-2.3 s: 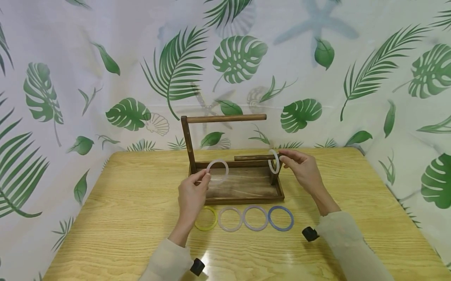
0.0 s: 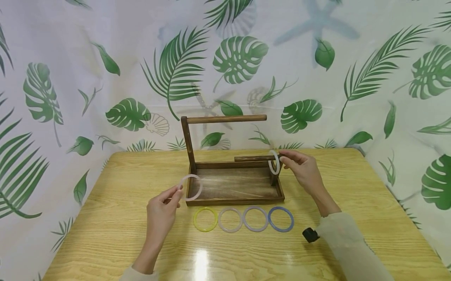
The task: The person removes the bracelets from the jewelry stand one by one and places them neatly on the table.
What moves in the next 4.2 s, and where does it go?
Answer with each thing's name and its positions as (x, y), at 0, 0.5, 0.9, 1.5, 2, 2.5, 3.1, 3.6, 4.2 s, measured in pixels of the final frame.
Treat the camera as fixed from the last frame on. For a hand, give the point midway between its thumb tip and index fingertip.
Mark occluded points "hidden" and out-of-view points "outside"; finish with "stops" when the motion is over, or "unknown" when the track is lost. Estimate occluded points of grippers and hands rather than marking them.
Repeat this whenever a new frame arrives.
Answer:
translucent pale pink bracelet: (190, 188) (179, 193) (173, 195) (168, 198) (169, 206) (172, 213) (173, 217) (176, 220) (177, 220)
left hand: (193, 184) (183, 190) (177, 192) (171, 196) (173, 202) (175, 208) (177, 211) (180, 213) (181, 213)

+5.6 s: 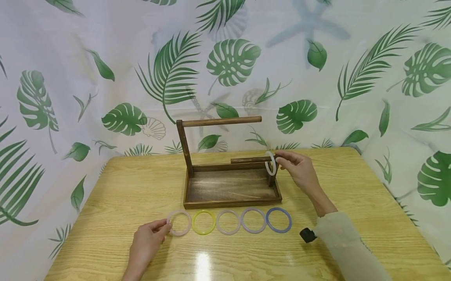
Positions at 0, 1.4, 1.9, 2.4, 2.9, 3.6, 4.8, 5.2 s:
left hand: (181, 217) (180, 217) (180, 216) (180, 216) (180, 215) (181, 209) (189, 203) (198, 198)

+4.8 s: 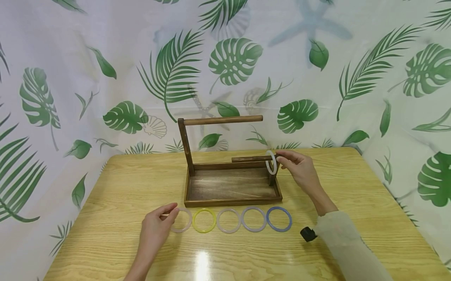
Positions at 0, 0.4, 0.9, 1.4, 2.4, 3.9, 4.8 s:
left hand: (189, 201) (199, 197) (216, 190) (229, 186) (250, 174) (269, 165) (275, 166)

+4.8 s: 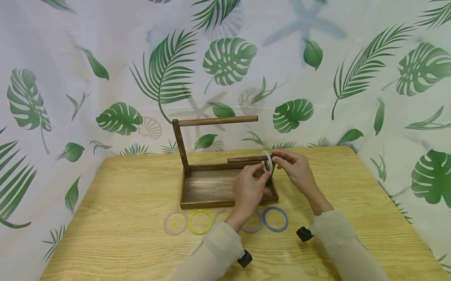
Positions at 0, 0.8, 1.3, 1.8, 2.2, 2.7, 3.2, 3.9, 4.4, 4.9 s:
white bracelet: (267, 162) (268, 163) (268, 163) (265, 164) (263, 165) (261, 165) (257, 166) (252, 167) (246, 167) (240, 168)
left hand: (271, 166) (277, 168) (277, 168) (272, 166) (270, 165) (264, 165) (260, 165) (253, 166) (247, 166) (241, 167)

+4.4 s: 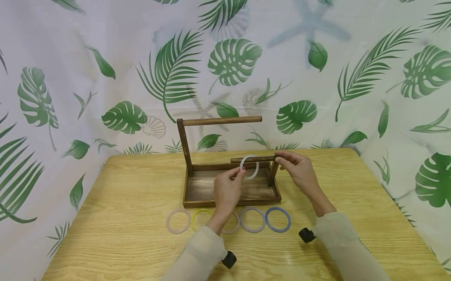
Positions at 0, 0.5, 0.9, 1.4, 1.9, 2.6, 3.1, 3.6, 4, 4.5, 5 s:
white bracelet: (249, 167) (243, 168) (240, 167) (238, 168) (236, 168) (222, 171) (214, 174) (207, 176) (201, 177) (191, 179) (181, 185)
left hand: (250, 167) (245, 167) (242, 167) (239, 167) (237, 168) (224, 168) (216, 172) (210, 174) (204, 176) (194, 178) (186, 183)

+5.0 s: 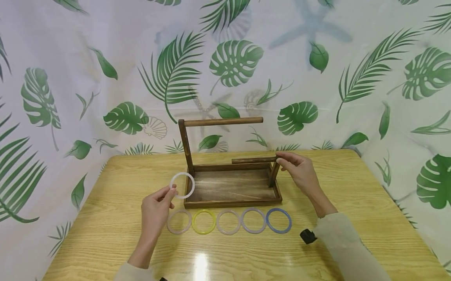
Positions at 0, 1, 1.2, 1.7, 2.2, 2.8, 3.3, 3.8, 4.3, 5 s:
white bracelet: (183, 185) (166, 190) (163, 191) (157, 194) (154, 196) (150, 207) (150, 215) (150, 219) (152, 223) (154, 224)
left hand: (187, 183) (172, 189) (169, 190) (163, 192) (161, 193) (156, 203) (156, 210) (156, 215) (157, 217) (158, 218)

